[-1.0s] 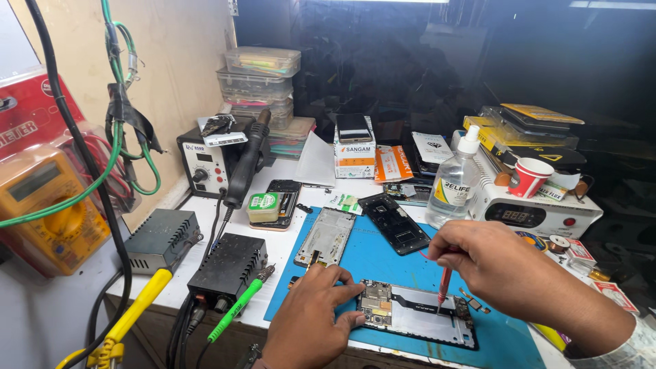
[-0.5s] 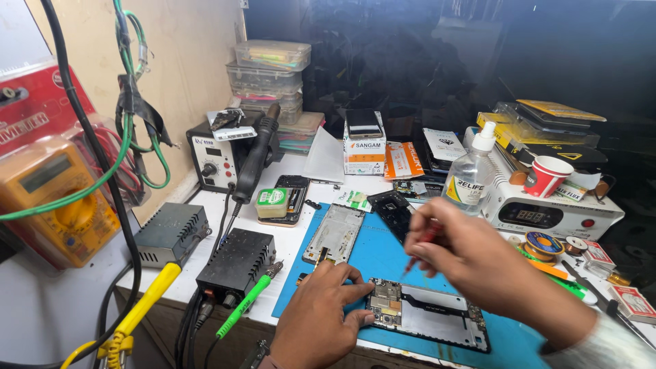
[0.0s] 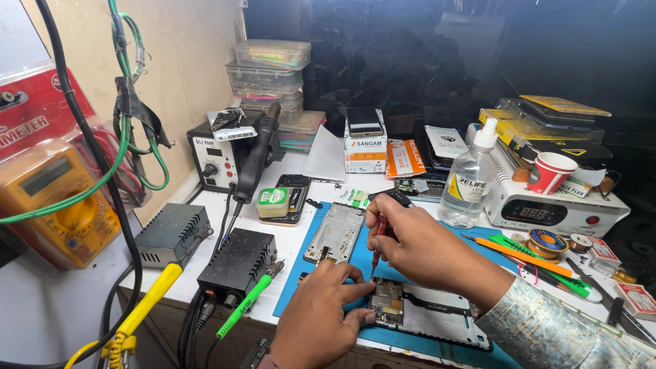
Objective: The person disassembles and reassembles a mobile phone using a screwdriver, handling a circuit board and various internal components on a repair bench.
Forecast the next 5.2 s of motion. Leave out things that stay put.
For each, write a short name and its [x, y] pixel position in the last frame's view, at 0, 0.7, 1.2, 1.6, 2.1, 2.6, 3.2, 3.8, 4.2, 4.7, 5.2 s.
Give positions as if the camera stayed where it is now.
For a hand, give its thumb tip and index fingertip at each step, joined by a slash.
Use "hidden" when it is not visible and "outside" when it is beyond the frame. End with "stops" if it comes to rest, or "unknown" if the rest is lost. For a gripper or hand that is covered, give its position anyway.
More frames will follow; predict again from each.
red precision screwdriver: [380, 235] [377, 242] [377, 251] [376, 253] [377, 258] [373, 269] [461, 167] [422, 230] [419, 233] stops
right hand: [371, 239]/[370, 228] [364, 246]/[370, 233] [365, 238]/[375, 222] [360, 231]/[383, 214] [373, 248]/[374, 231] [365, 244]/[377, 222] [451, 174]/[450, 161] [414, 240]/[419, 242] [417, 243]/[415, 240] [424, 244]/[417, 242] [423, 244]/[415, 243]

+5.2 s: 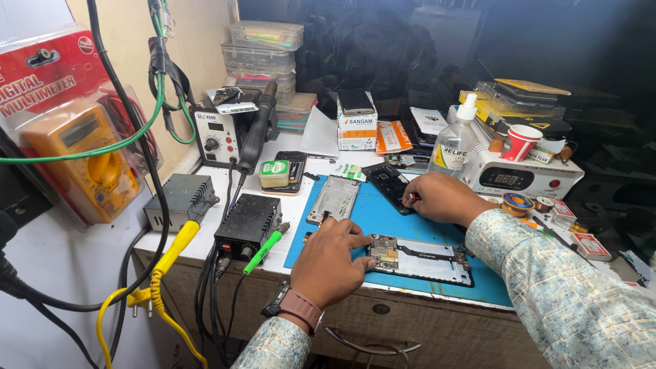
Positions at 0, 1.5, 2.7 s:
red precision screwdriver: [412, 198] [409, 199] [375, 229]
right hand: [414, 203]/[408, 204] [412, 209]/[416, 202] [367, 238]/[374, 239]

